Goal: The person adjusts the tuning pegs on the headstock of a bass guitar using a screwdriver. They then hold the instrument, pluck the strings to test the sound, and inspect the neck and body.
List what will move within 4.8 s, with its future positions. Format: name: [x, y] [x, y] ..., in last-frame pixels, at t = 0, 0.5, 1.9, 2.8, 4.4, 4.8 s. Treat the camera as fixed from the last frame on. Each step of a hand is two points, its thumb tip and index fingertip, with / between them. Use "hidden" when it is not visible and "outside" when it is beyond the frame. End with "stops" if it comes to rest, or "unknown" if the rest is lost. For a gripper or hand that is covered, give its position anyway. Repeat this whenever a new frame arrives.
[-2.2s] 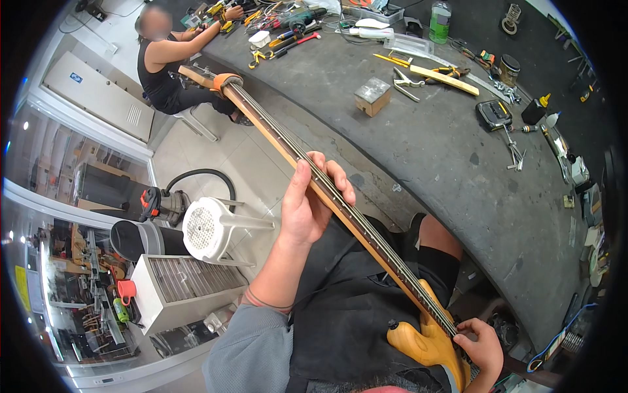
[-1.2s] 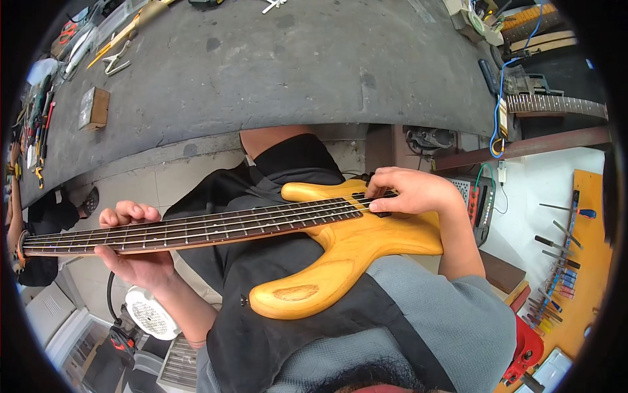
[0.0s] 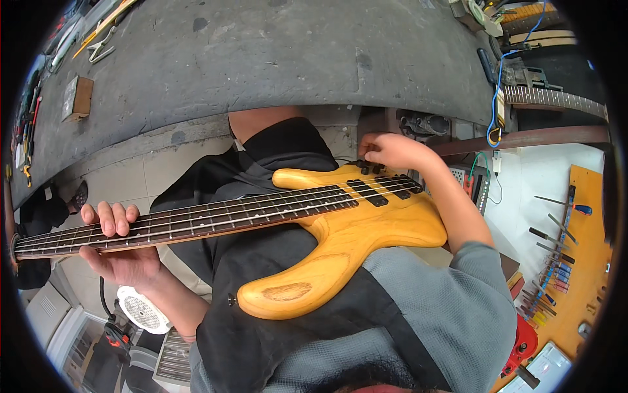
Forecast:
wooden bass guitar: [282, 208] [279, 208] [237, 187] [240, 184] [208, 212] [207, 214]
left hand: [86, 256]/[91, 219] [86, 260]/[90, 217] [96, 239]/[101, 203] [97, 238]/[102, 201] [77, 251]/[85, 205] [59, 259]/[65, 221]
right hand: [369, 163]/[369, 157] [361, 154]/[362, 150] [364, 148]/[363, 141] [378, 158]/[370, 148] [372, 184]/[367, 176] [375, 181]/[366, 172]

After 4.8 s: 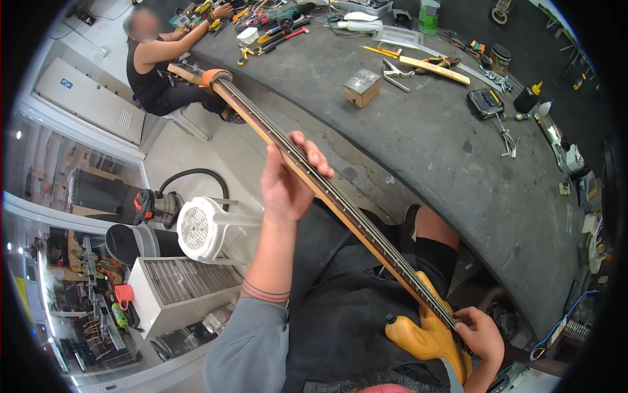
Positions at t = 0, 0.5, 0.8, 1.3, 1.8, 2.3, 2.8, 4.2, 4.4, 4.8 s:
left hand: [263, 147]/[302, 142] [274, 162]/[317, 159] [276, 163]/[315, 159] [270, 160]/[315, 164] [239, 136]/[261, 121] [252, 144]/[272, 129] [254, 145]/[273, 128] [232, 124]/[264, 120] [238, 130]/[270, 126] [242, 135]/[270, 128]

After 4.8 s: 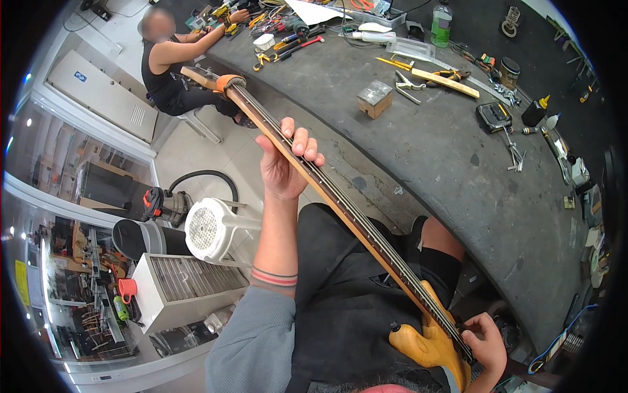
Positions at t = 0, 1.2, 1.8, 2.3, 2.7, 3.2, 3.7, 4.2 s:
left hand: [258, 140]/[285, 135] [231, 107]/[256, 93] [259, 129]/[289, 126] [258, 129]/[288, 126] [259, 132]/[290, 131] [257, 127]/[298, 129] [256, 132]/[289, 133] [258, 131]/[294, 124]

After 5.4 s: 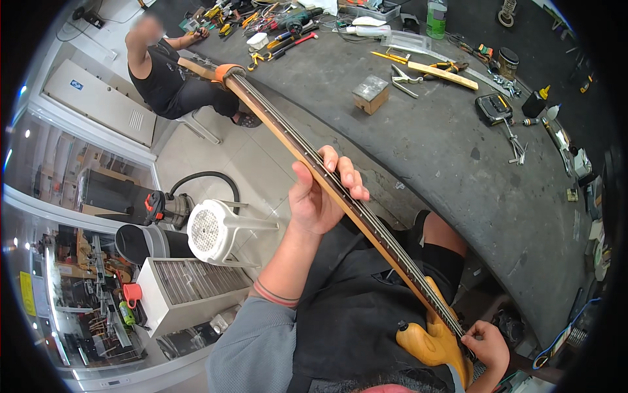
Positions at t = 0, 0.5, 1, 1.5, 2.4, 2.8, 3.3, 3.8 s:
left hand: [289, 164]/[329, 170] [292, 160]/[333, 167] [290, 160]/[333, 167] [291, 160]/[334, 165] [288, 168]/[327, 167] [291, 164]/[331, 165] [287, 164]/[329, 166] [249, 143]/[274, 140]

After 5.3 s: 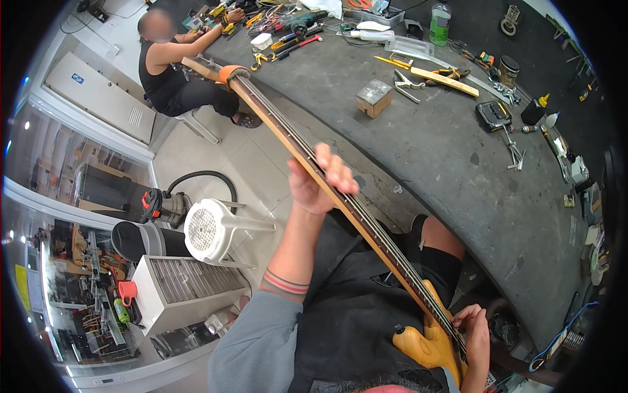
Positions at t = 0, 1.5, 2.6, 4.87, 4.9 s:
wooden bass guitar: [397, 265] [418, 306] [394, 273] [419, 302] [419, 301]
left hand: [286, 160]/[316, 163] [272, 186]/[295, 175] [311, 217]/[358, 226] [312, 211]/[350, 222] [310, 211]/[349, 222]
right hand: [465, 315]/[460, 321] [454, 323]/[457, 323] [455, 310]/[452, 316] [447, 314]/[446, 322] [447, 313]/[446, 321]

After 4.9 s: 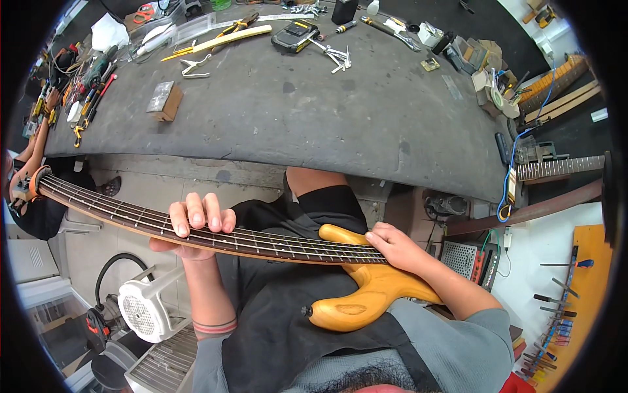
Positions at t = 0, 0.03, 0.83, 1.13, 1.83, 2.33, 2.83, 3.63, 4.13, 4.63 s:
wooden bass guitar: [319, 253] [319, 253] [303, 248] [299, 244] [298, 249] [294, 249] [296, 248] [296, 249] [294, 249] [283, 248]
left hand: [151, 250]/[181, 238] [150, 251]/[181, 238] [151, 249]/[184, 237] [148, 245]/[186, 216] [186, 226]/[186, 216] [169, 241]/[184, 214] [163, 241]/[187, 214] [144, 251]/[189, 219] [143, 249]/[189, 227] [109, 230]/[136, 212]
right hand: [369, 238]/[376, 243] [368, 237]/[375, 242] [373, 235]/[381, 241] [361, 232]/[375, 240] [360, 226]/[372, 235] [372, 243]/[382, 242] [375, 239]/[388, 242] [373, 245]/[393, 247] stops

